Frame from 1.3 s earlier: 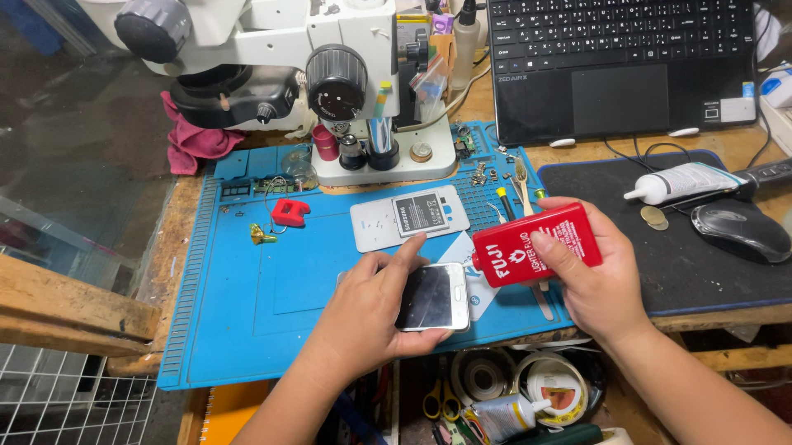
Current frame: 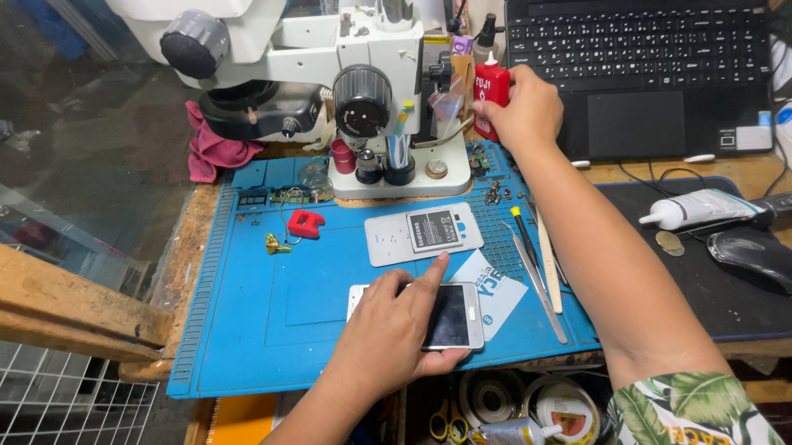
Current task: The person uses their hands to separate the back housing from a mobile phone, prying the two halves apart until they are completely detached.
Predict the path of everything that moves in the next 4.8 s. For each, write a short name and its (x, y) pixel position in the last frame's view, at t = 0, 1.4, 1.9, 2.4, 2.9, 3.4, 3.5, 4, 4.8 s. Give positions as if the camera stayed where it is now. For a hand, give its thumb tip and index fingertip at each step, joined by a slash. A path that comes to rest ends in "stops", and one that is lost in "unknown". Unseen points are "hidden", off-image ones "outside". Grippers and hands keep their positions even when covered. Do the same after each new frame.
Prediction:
red Fuji lighter fluid can: (491, 99) (527, 91) stops
white and silver smartphone: (421, 316) (709, 395) (700, 400) (643, 388) outside (596, 441) (595, 440) (576, 426) (606, 428)
left hand: (464, 354)/(437, 257) (750, 444)/(710, 304) outside/(696, 308) (691, 444)/(635, 300) outside/(702, 354) outside/(572, 313) outside/(563, 308) outside/(555, 303) outside/(570, 310)
right hand: (473, 107)/(502, 82) (754, 396)/(767, 301) (711, 400)/(720, 300) (723, 385)/(758, 288) outside outside/(694, 423) outside/(680, 416) outside/(653, 392) outside/(660, 379)

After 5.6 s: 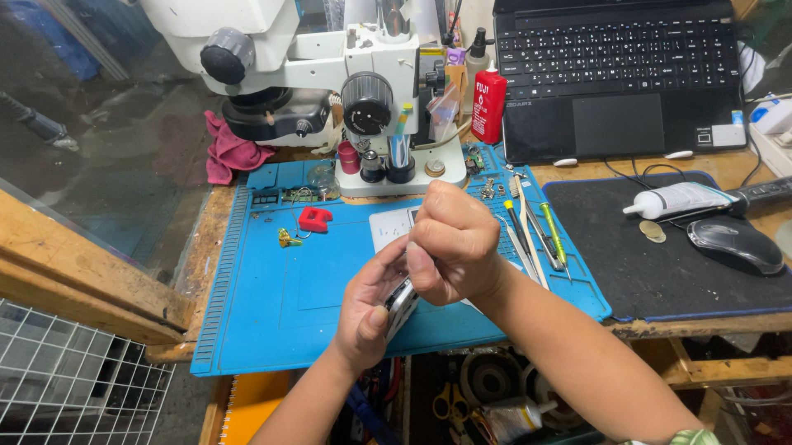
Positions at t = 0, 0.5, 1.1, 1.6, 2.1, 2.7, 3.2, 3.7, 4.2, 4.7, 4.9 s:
white and silver smartphone: (403, 294) (398, 301) (402, 281) (412, 278) (389, 270) (396, 288) (418, 303) (426, 299) (435, 277) (428, 275) (418, 273)
left hand: (375, 314)/(413, 238) (373, 324)/(413, 233) (372, 318)/(395, 228) (388, 325)/(409, 240) (386, 317)/(384, 237) (398, 310)/(392, 236) (423, 313)/(420, 226) (426, 313)/(427, 234) (440, 301)/(437, 224) (418, 297)/(421, 219) (401, 302)/(417, 222)
right hand: (409, 246)/(420, 243) (404, 259)/(416, 257) (409, 235)/(420, 241) (417, 244)/(430, 230) (414, 317)/(404, 282) (438, 277)/(406, 288) (452, 277)/(424, 293) (439, 274)/(433, 295) (441, 296)/(435, 259) (428, 276)/(432, 254) (441, 287)/(437, 280)

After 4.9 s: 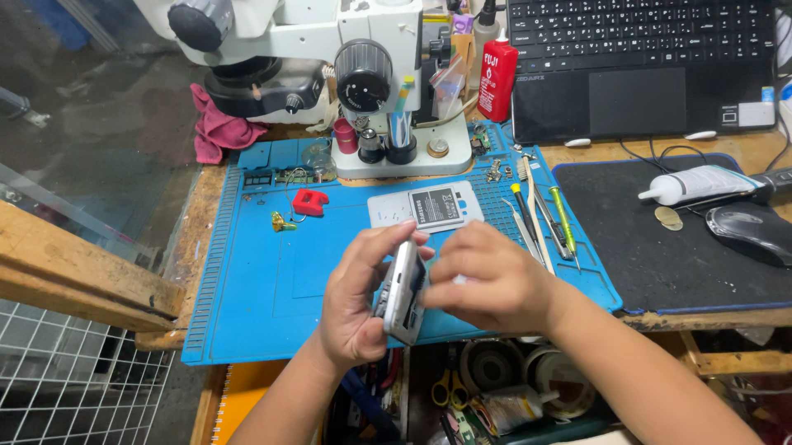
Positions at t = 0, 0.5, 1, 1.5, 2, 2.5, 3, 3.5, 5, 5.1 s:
white and silver smartphone: (405, 289) (411, 287) (399, 285) (400, 292) (394, 292) (399, 289) (412, 280) (422, 279) stops
left hand: (381, 331)/(407, 223) (391, 326)/(423, 233) (377, 312)/(407, 230) (388, 326)/(406, 236) (389, 318)/(400, 233) (398, 322)/(405, 234) (412, 311)/(419, 228) (425, 312)/(431, 229) (425, 307)/(433, 222) (428, 301)/(431, 221)
right hand: (434, 301)/(429, 294) (447, 319)/(431, 301) (427, 321)/(420, 302) (420, 326)/(420, 312) (445, 308)/(451, 270) (412, 348)/(411, 311) (429, 340)/(434, 302) (442, 333)/(433, 296) (442, 337)/(453, 302) (439, 340)/(444, 302)

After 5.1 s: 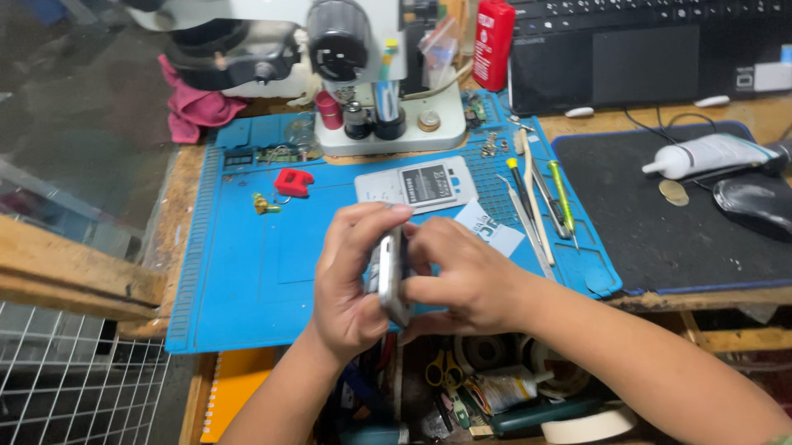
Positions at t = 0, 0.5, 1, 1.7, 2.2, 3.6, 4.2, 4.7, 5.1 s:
white and silver smartphone: (391, 274) (404, 298) (406, 296) (393, 300) (400, 290) (406, 330) (394, 339) (377, 346) (370, 351)
left hand: (386, 308)/(398, 208) (404, 206)/(413, 194) (415, 214)/(421, 228) (414, 204)/(425, 231) (412, 193)/(431, 233) (422, 221)/(440, 256) (408, 225)/(439, 245) (399, 232)/(429, 253) (391, 237)/(416, 251)
right hand: (413, 340)/(417, 299) (401, 375)/(404, 350) (374, 400)/(394, 372) (321, 388)/(357, 399) (338, 422)/(383, 379) (428, 356)/(386, 315) (419, 349)/(372, 317) (399, 343)/(347, 325) (388, 348)/(330, 331)

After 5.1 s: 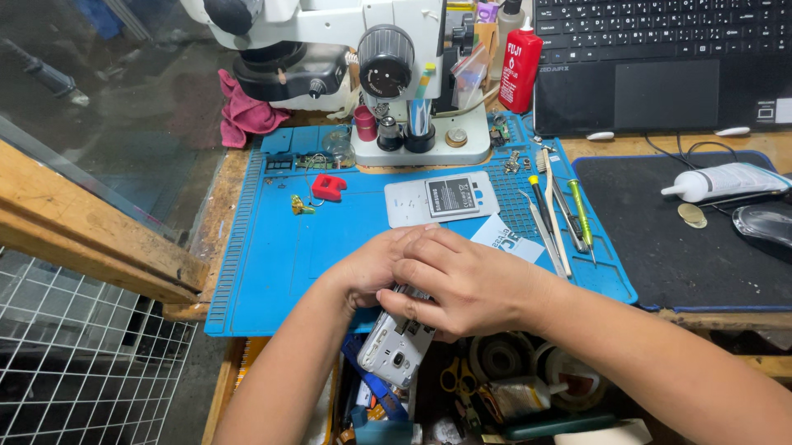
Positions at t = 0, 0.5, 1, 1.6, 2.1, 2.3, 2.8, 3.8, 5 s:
white and silver smartphone: (406, 321) (407, 311) (430, 324) (476, 347) (478, 361) (471, 359) (466, 328) (477, 342) (457, 274)
left hand: (426, 228)/(447, 242) (418, 223)/(443, 230) (436, 233)/(462, 236) (440, 348)/(466, 335) (456, 353)/(475, 361) (461, 357)/(467, 359) (459, 325)/(449, 310) (478, 338)/(467, 298) (467, 321)/(464, 235)
right hand: (425, 315)/(380, 293) (447, 311)/(388, 261) (441, 288)/(433, 281) (477, 311)/(479, 312) (475, 336)/(484, 332) (470, 337)/(470, 329) (462, 336)/(485, 283) (491, 433)/(507, 385) (502, 333)/(479, 256)

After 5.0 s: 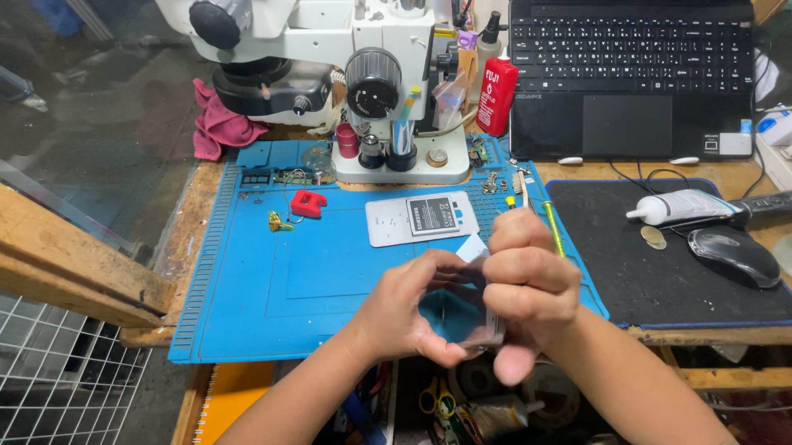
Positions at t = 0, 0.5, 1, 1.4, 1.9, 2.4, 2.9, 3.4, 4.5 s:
white and silver smartphone: (462, 311) (450, 294) (438, 288) (444, 293) (449, 321) (452, 339) (461, 344) (423, 358) (430, 384)
left hand: (468, 359)/(461, 266) (461, 345)/(462, 264) (461, 333)/(457, 258) (442, 343)/(470, 266) (420, 364)/(486, 309) (417, 389)/(482, 300) (418, 392)/(488, 311) (399, 329)/(468, 323) (417, 330)/(467, 389)
right hand: (524, 387)/(489, 296) (426, 321)/(477, 307) (415, 328)/(458, 290) (516, 233)/(526, 199) (470, 332)/(490, 232) (468, 348)/(490, 255) (473, 355)/(488, 259) (478, 309)/(444, 278) (472, 333)/(445, 304)

